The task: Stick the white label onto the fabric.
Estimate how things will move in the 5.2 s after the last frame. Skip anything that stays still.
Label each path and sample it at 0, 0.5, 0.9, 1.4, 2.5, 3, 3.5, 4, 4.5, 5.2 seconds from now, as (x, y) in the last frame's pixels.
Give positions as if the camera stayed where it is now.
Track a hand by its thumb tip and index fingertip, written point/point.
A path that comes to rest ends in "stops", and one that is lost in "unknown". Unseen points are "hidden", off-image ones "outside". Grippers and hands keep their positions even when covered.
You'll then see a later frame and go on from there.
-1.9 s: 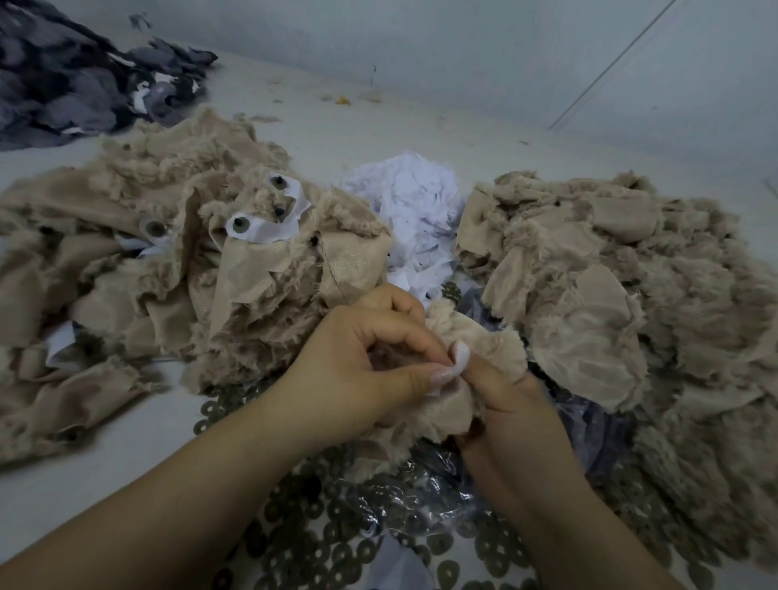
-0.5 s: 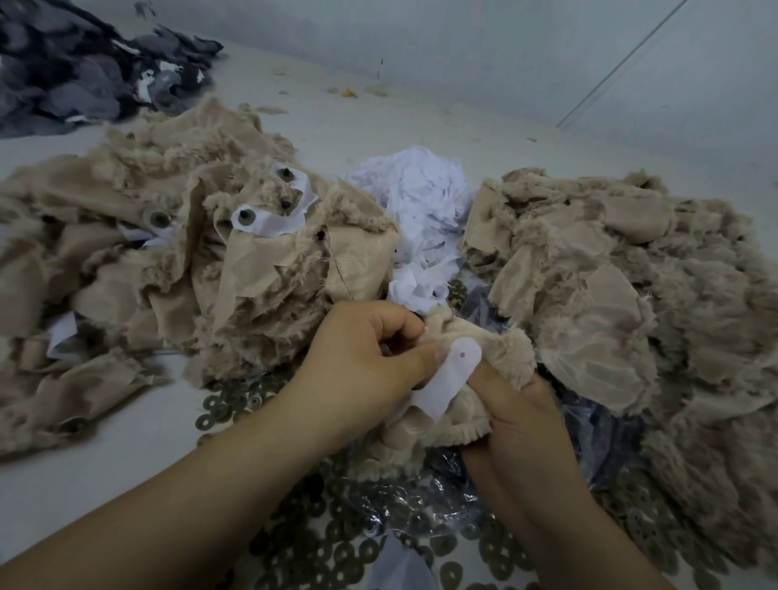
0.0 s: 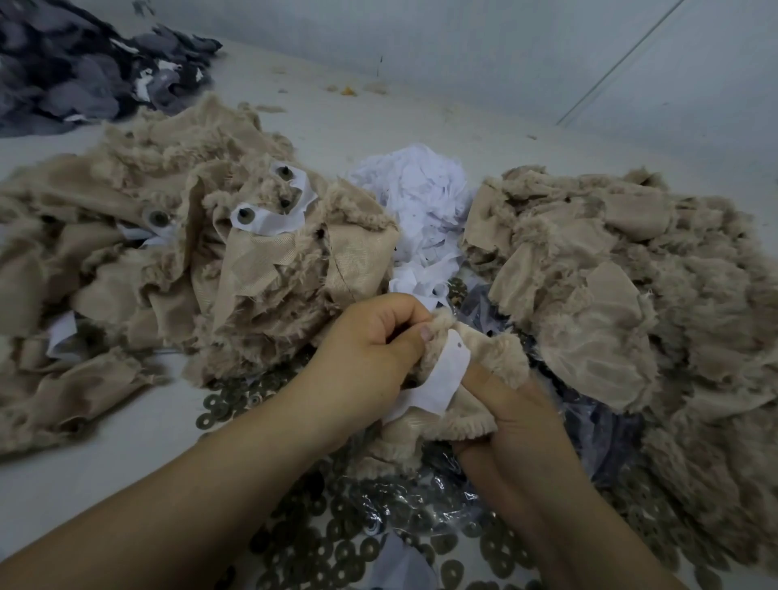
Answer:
tan furry fabric piece: (444, 401) (450, 396) (450, 403) (442, 390) (444, 404) (446, 405) (458, 410) (451, 403) (429, 388) (402, 378)
white label strip: (440, 383) (472, 388) (453, 392) (446, 398) (447, 401) (453, 400) (455, 393) (425, 390) (399, 375) (371, 356)
left hand: (429, 323)/(428, 355) (477, 355)/(431, 343) (426, 333)/(426, 359) (435, 326)/(433, 353) (434, 339)/(432, 357) (435, 339)/(429, 359) (485, 368)/(459, 368) (457, 355)/(442, 359) (424, 322)/(407, 348) (395, 301)/(381, 324)
right hand: (447, 350)/(421, 331) (448, 354)/(429, 346) (460, 348)/(428, 333) (452, 349)/(425, 337) (449, 353)/(421, 342) (456, 355)/(415, 339) (457, 351)/(424, 338) (456, 348)/(429, 330) (432, 404)/(426, 371) (441, 418)/(429, 401)

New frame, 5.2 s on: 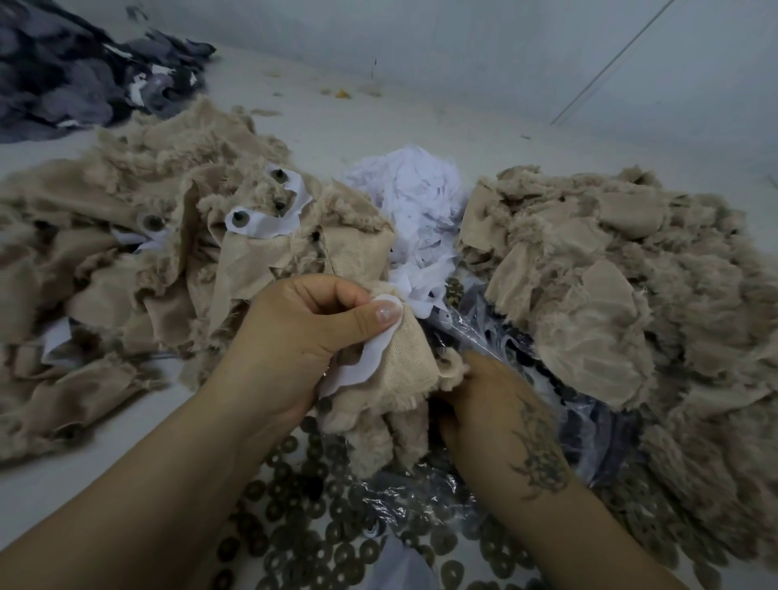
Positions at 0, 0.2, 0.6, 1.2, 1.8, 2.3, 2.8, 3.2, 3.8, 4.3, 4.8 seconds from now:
tan furry fabric piece: (399, 380) (401, 382) (412, 385) (427, 406) (434, 408) (433, 410) (446, 408) (442, 401) (445, 395) (455, 396) (459, 401)
white label strip: (367, 358) (369, 363) (379, 370) (404, 396) (413, 402) (412, 403) (427, 406) (422, 415) (420, 398) (432, 411) (433, 416)
left hand: (391, 302)/(377, 325) (392, 305)/(378, 334) (411, 319)/(394, 333) (440, 347)/(420, 354) (448, 358)/(425, 364) (445, 362)/(424, 362) (447, 358)/(443, 369) (454, 379)/(440, 345) (433, 336)/(433, 342) (446, 347)/(434, 356) (440, 352)/(431, 368)
right hand: (439, 419)/(427, 402) (439, 408)/(432, 396) (428, 367)/(419, 365) (427, 366)/(420, 318) (437, 364)/(444, 331) (437, 364)/(438, 353) (458, 356)/(453, 345) (441, 365)/(449, 321) (422, 366)/(450, 315) (438, 370)/(442, 330) (444, 374)/(450, 345)

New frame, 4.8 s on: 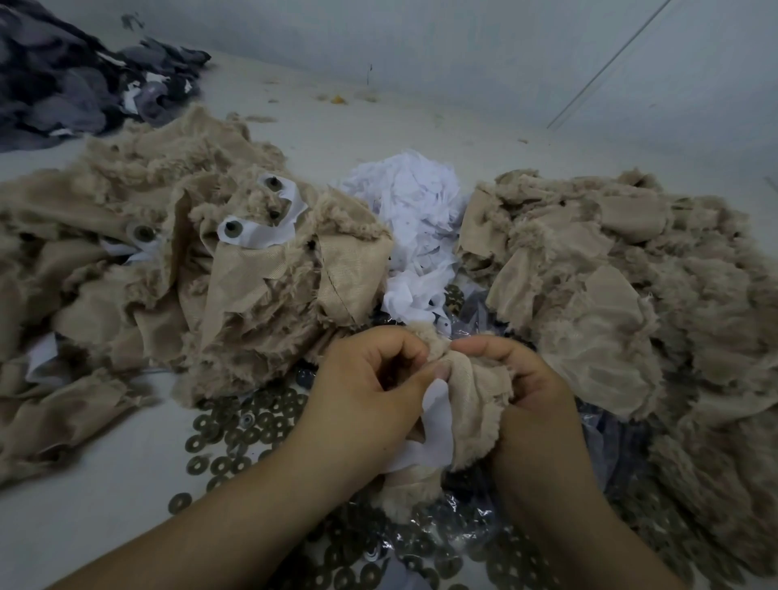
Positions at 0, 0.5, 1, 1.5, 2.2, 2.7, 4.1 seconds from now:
tan furry fabric piece: (462, 416) (447, 427) (436, 440) (443, 437) (435, 417) (436, 417) (438, 445)
left hand: (442, 364)/(432, 382) (441, 369)/(428, 389) (432, 369)/(428, 384) (439, 370)/(434, 368) (418, 362)/(425, 378) (439, 364)/(426, 383) (460, 401)/(440, 403)
right hand: (446, 388)/(451, 357) (453, 359)/(444, 358) (453, 370)/(450, 353) (453, 366)/(449, 352) (453, 368)/(449, 351) (450, 372)/(450, 354) (446, 373)/(446, 360)

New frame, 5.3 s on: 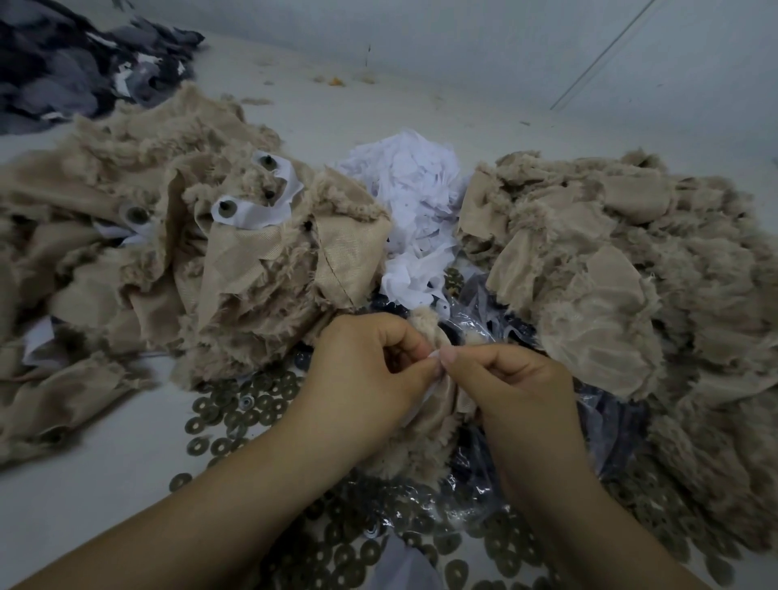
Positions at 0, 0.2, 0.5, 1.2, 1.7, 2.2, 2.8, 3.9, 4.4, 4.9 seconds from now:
white label strip: (425, 383) (431, 377) (439, 378) (422, 391) (419, 409) (422, 393) (421, 404) (430, 402) (433, 403) (434, 388)
left hand: (445, 358)/(436, 370) (449, 362)/(437, 347) (448, 364)/(446, 361) (442, 363)/(447, 359) (434, 380)/(430, 363) (437, 370)/(424, 359) (429, 363)/(426, 356) (433, 372)/(438, 360) (438, 373)/(444, 367) (435, 381)/(442, 372)
right hand: (443, 347)/(436, 356) (440, 351)/(437, 359) (447, 350)/(441, 352) (445, 354)/(444, 351) (442, 356)/(445, 356) (435, 353)/(437, 355) (436, 357)/(438, 352) (436, 361)/(433, 345) (439, 366)/(436, 352) (436, 369)/(434, 358)

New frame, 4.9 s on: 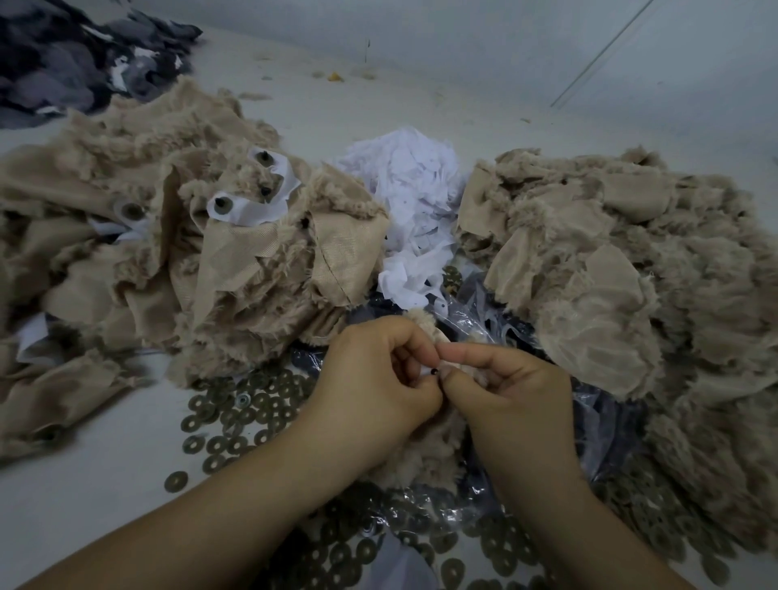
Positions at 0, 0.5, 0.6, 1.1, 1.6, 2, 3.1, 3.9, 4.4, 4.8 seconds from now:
tan furry fabric piece: (435, 428) (424, 428) (424, 428) (414, 419) (412, 417) (428, 427) (428, 428) (426, 432) (434, 419) (441, 420)
white label strip: (432, 387) (422, 399) (424, 399) (413, 402) (412, 399) (416, 400) (425, 401) (422, 403) (434, 387) (437, 399)
left hand: (433, 379)/(439, 371) (426, 383)/(421, 365) (432, 381)/(424, 366) (276, 389)/(285, 399) (329, 373)/(328, 379) (412, 369)/(424, 370) (439, 375)/(427, 377) (444, 373)/(431, 378) (448, 359)/(449, 342) (457, 344)/(424, 378)
right hand: (433, 368)/(431, 357) (424, 366)/(424, 349) (428, 369)/(426, 351) (430, 371)/(426, 359) (429, 373)/(422, 359) (423, 370)/(418, 350) (439, 362)/(429, 345) (441, 364)/(428, 349) (457, 340)/(447, 311) (466, 336)/(462, 313)

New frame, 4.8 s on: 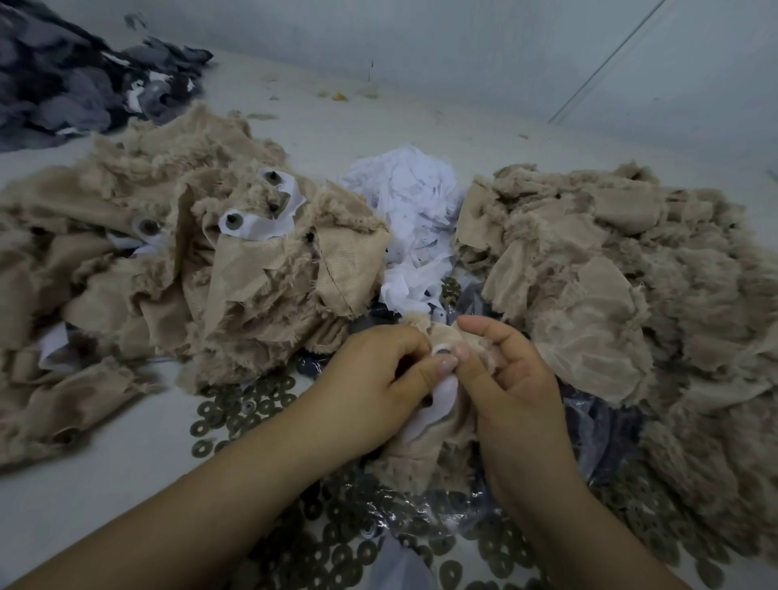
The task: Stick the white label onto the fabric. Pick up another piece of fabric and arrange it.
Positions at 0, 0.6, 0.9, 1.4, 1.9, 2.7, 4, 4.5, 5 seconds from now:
tan furry fabric piece: (438, 423) (433, 424) (439, 424) (447, 419) (424, 402) (432, 397) (466, 353) (395, 177) (348, 225)
white label strip: (434, 404) (445, 402) (450, 396) (458, 394) (428, 381) (432, 374) (476, 360) (419, 219) hidden
small black plastic stud: hidden (447, 358) (447, 350) (446, 337) (445, 323) (434, 350) hidden hidden hidden
olive ring washer: (442, 354) (447, 359) (453, 357) (449, 340) (445, 324) (434, 350) hidden hidden hidden
left hand: (453, 351)/(421, 384) (441, 337)/(439, 373) (446, 327)/(458, 378) (457, 329)/(456, 377) (429, 308)/(421, 351) (415, 329)/(437, 355) (491, 340)/(477, 329) (374, 219)/(410, 212) (360, 229)/(339, 246)
right hand: (461, 344)/(458, 321) (458, 349)/(438, 323) (460, 347)/(450, 296) (469, 343)/(470, 281) (445, 350)/(463, 314) (452, 349)/(445, 321) (488, 338)/(468, 308) (420, 360)/(426, 332) (425, 355)/(416, 328)

